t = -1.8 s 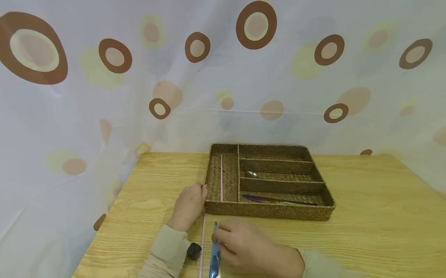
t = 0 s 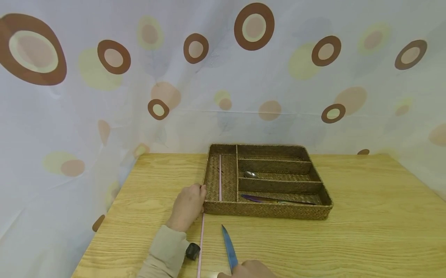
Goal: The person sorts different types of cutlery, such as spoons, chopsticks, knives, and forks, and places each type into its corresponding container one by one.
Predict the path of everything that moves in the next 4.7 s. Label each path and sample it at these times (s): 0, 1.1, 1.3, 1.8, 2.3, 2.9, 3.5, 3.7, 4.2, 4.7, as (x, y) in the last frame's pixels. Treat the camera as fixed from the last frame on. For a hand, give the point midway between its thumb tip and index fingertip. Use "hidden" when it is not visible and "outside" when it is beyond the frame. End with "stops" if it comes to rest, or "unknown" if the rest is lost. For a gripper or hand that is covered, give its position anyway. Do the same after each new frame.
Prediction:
iridescent blue knife: hidden (234, 248) (240, 247) (252, 220) (263, 202) (274, 193) (278, 198) (279, 201) stops

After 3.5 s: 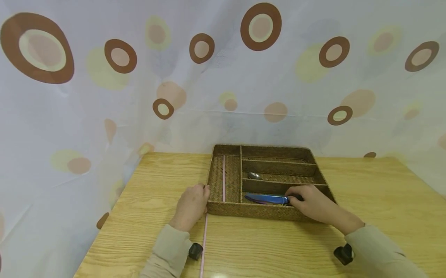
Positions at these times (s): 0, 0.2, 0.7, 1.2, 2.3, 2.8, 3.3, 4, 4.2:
pink chopstick: (203, 250) (203, 250) (203, 250) (203, 250) (203, 250) (210, 258) (222, 260) (223, 259) (226, 254)
right hand: (288, 194) (288, 195) (288, 196) (289, 197) outside outside outside outside outside

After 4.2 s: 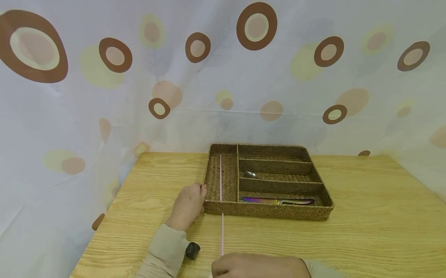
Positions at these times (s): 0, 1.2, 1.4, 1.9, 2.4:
pink chopstick: (223, 253) (232, 186) (231, 179) (226, 175) (227, 177)
right hand: outside (232, 199) (230, 189) (226, 180) (227, 182)

